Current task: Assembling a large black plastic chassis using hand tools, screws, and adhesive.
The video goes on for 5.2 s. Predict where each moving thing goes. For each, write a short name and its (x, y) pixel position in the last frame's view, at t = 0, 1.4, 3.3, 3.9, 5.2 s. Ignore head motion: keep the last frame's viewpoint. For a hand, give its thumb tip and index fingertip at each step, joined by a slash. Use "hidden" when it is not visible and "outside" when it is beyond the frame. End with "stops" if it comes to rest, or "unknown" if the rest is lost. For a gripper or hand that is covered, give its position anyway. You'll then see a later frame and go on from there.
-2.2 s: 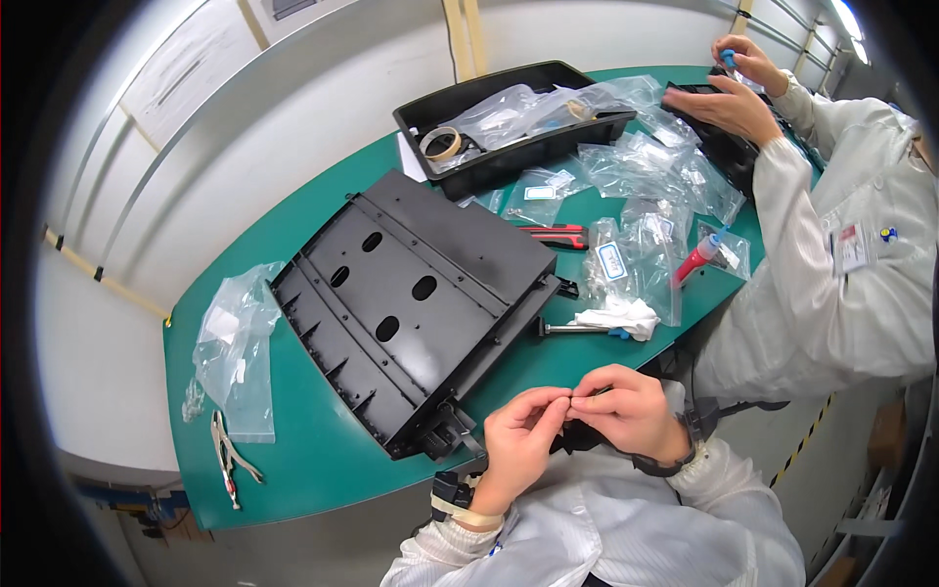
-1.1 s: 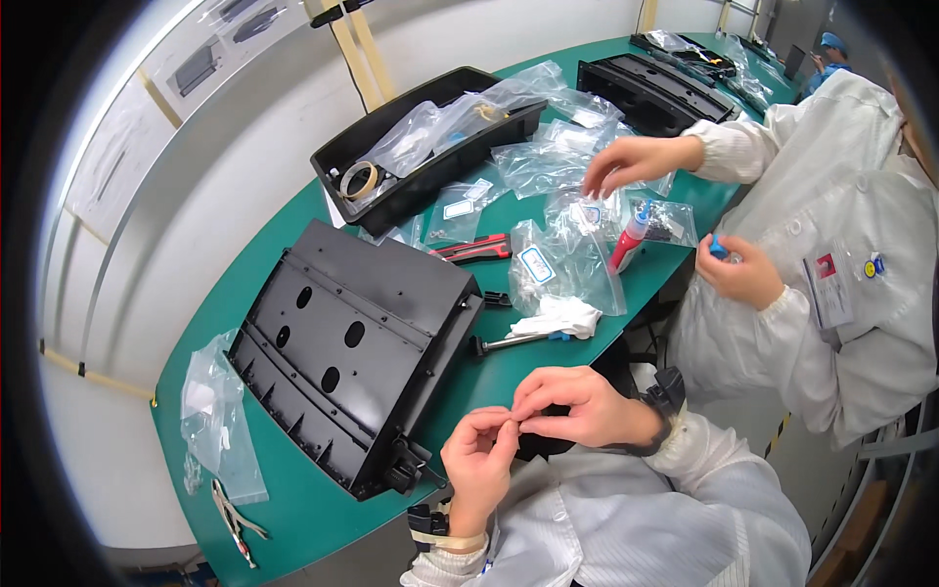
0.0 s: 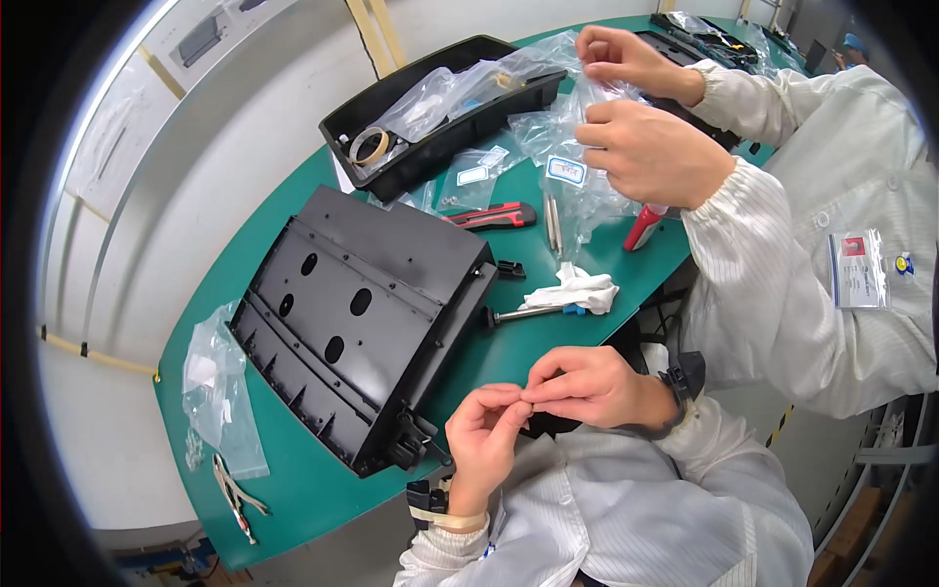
large clear plastic parts bag: (472, 88) (472, 88) (433, 25) (448, 97) (448, 97)
left hand: (523, 402)/(516, 397) (356, 500)/(344, 497) (384, 486)/(375, 481) (384, 489)/(374, 483) (376, 478)/(368, 473)
right hand: (543, 409)/(532, 396) (466, 196)/(470, 175) outside (538, 150)/(564, 119) (545, 138)/(583, 117)

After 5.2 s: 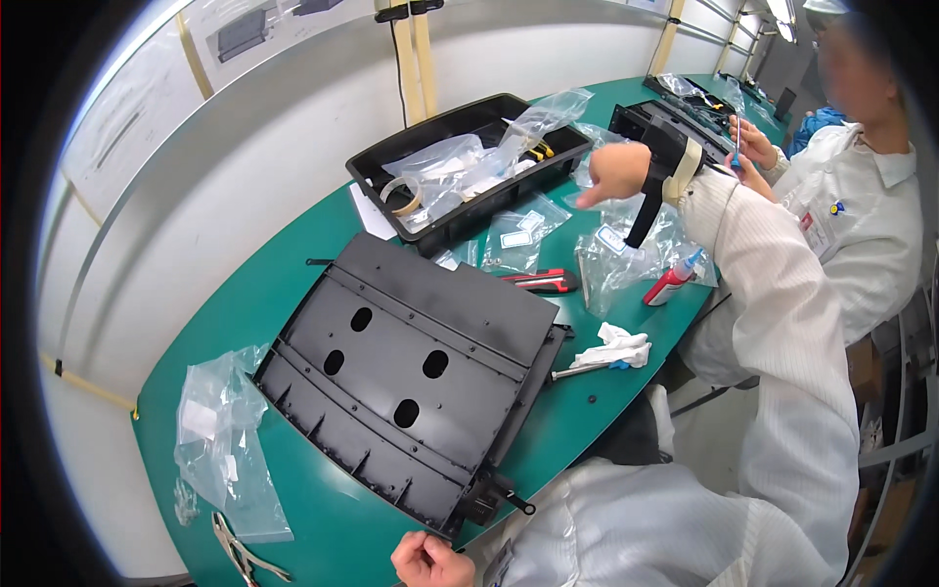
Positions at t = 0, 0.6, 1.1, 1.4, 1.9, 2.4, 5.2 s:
left hand: (425, 538)/(419, 533) (427, 540)/(418, 535) (431, 534)/(420, 529) (412, 533)/(406, 528) (398, 535)/(387, 529) (393, 535)/(381, 530) outside
right hand: (582, 207)/(611, 188) (644, 106)/(656, 103) (579, 504)/(574, 487) (539, 507)/(531, 513) (525, 501)/(515, 515) (529, 503)/(507, 515) unknown

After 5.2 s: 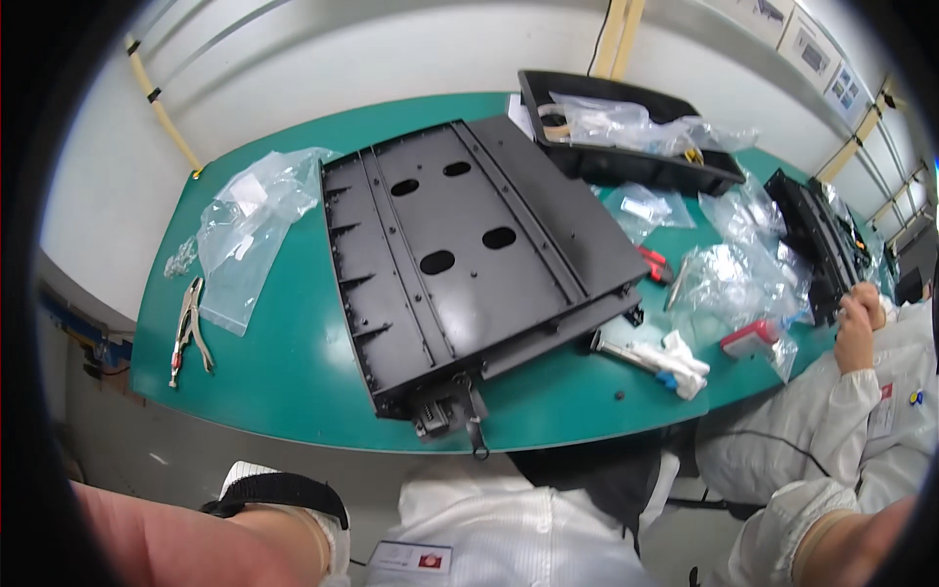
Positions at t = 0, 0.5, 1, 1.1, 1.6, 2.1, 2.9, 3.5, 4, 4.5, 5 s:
metal rod tool with blue knob: (634, 361) (634, 361) (599, 326) (596, 330) (697, 320) (764, 310) (519, 498) (515, 487) (494, 486) (486, 496) (483, 495)

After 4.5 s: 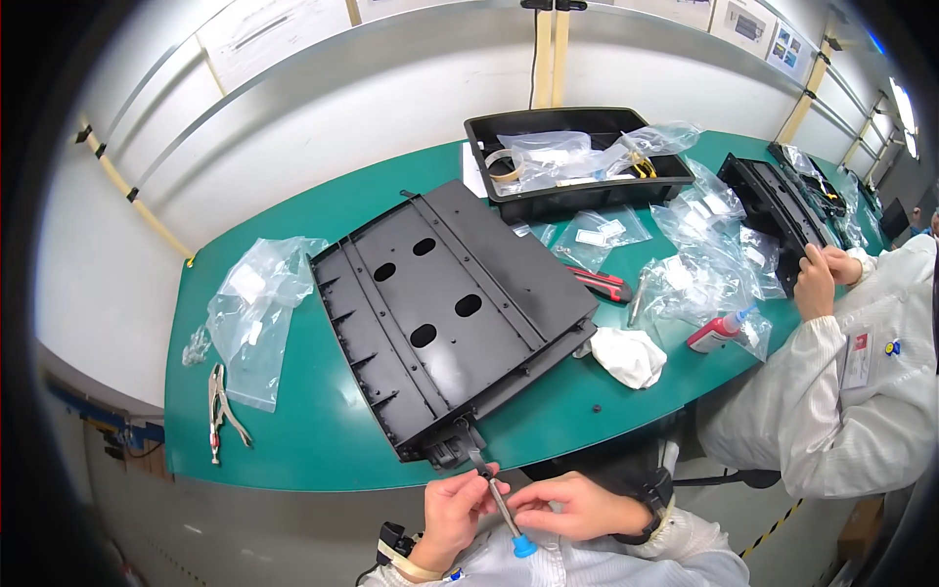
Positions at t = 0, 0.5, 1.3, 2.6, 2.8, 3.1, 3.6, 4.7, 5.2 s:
red adhesive bottle with blue nozzle: (716, 333) (716, 333) (711, 327) (617, 410) (620, 403) (603, 392) (571, 411) (583, 411) (554, 460)
left hand: (478, 476)/(495, 470) (475, 476)/(490, 467) (468, 470)/(482, 463) (501, 470)/(517, 454) (501, 469)/(518, 453) (501, 468)/(518, 454) (502, 469)/(519, 454) (488, 468)/(506, 457) (476, 468)/(493, 457)
right hand: (524, 519)/(512, 501) (618, 412)/(621, 399) (698, 339)/(717, 325) (620, 420)/(634, 368) (645, 390)/(624, 360) (627, 382)/(607, 347) (589, 383)/(575, 374) (596, 391)/(580, 385) (552, 422)/(531, 438)

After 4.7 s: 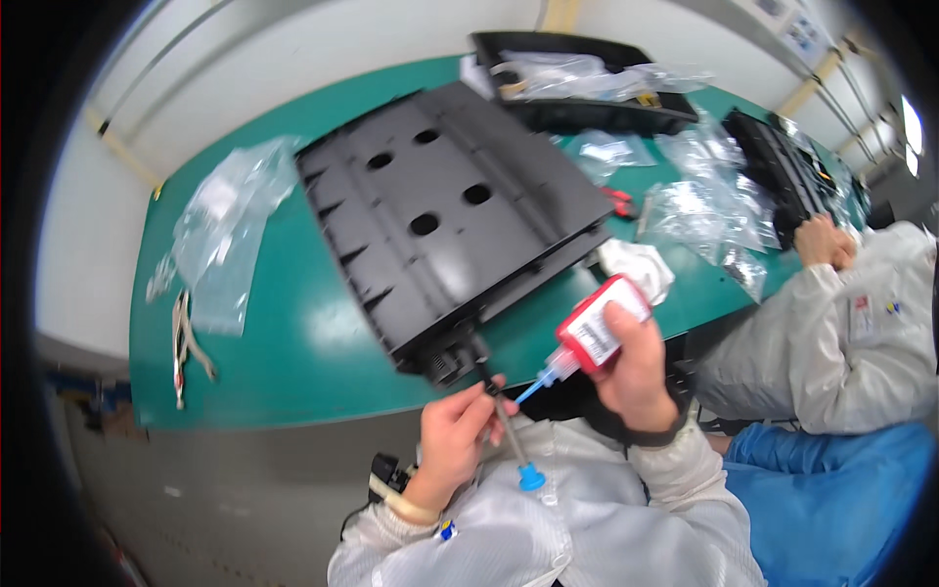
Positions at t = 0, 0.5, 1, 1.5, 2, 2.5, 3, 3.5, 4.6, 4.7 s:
metal rod tool with blue knob: (511, 434) (498, 434) (487, 432) (484, 435) stops
red adhesive bottle with blue nozzle: (602, 326) (563, 381) (551, 378) (559, 370) (613, 325) (624, 303) (610, 310) (603, 315) stops
left hand: (484, 393)/(502, 381) (471, 393)/(488, 381) (462, 389)/(479, 380) (456, 393)/(471, 389) (461, 392)/(477, 383) (462, 391)/(481, 385) (462, 391)/(482, 384) (466, 393)/(484, 382) (456, 394)/(478, 386) (456, 394)/(478, 386)
right hand: (614, 305)/(594, 300) (563, 338)/(538, 356) (551, 337)/(522, 355) (553, 334)/(525, 354) (626, 291)/(607, 299) (643, 281)/(608, 287) (626, 288)/(597, 302) (605, 301)/(585, 309) stops

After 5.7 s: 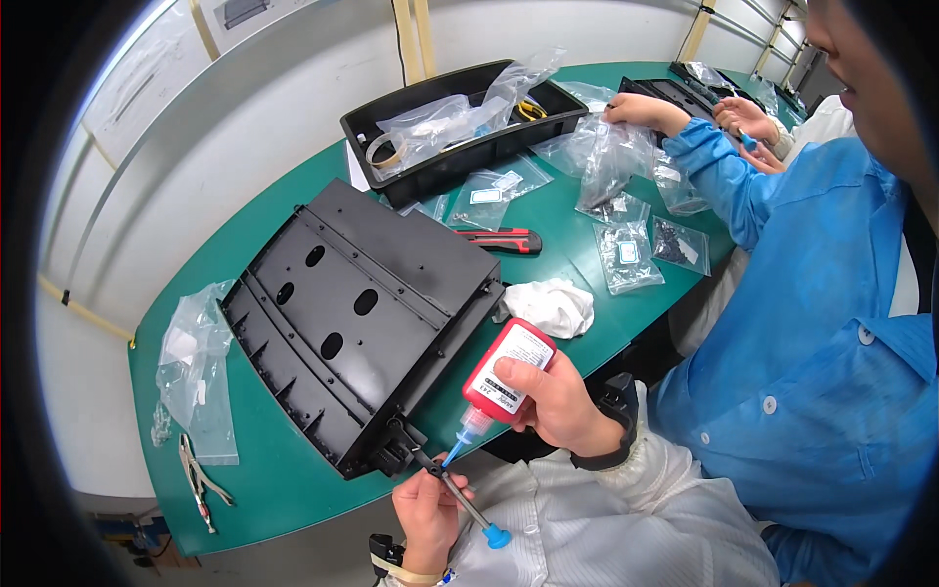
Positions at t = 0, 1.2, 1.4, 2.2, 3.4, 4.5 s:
metal rod tool with blue knob: (467, 503) (465, 503) (465, 502) (477, 501) (492, 496) (445, 516)
red adhesive bottle with blue nozzle: (509, 371) (505, 373) (507, 372) (518, 372) (627, 288) (615, 254)
left hand: (424, 474)/(445, 459) (420, 469)/(444, 458) (423, 469)/(444, 457) (436, 470)/(456, 456) (457, 459)/(476, 447) (409, 480)/(436, 471)
right hand: (503, 359)/(490, 372) (500, 364)/(488, 370) (500, 360)/(491, 372) (514, 356)/(507, 359) (652, 278)/(611, 276) (606, 270)/(624, 244)

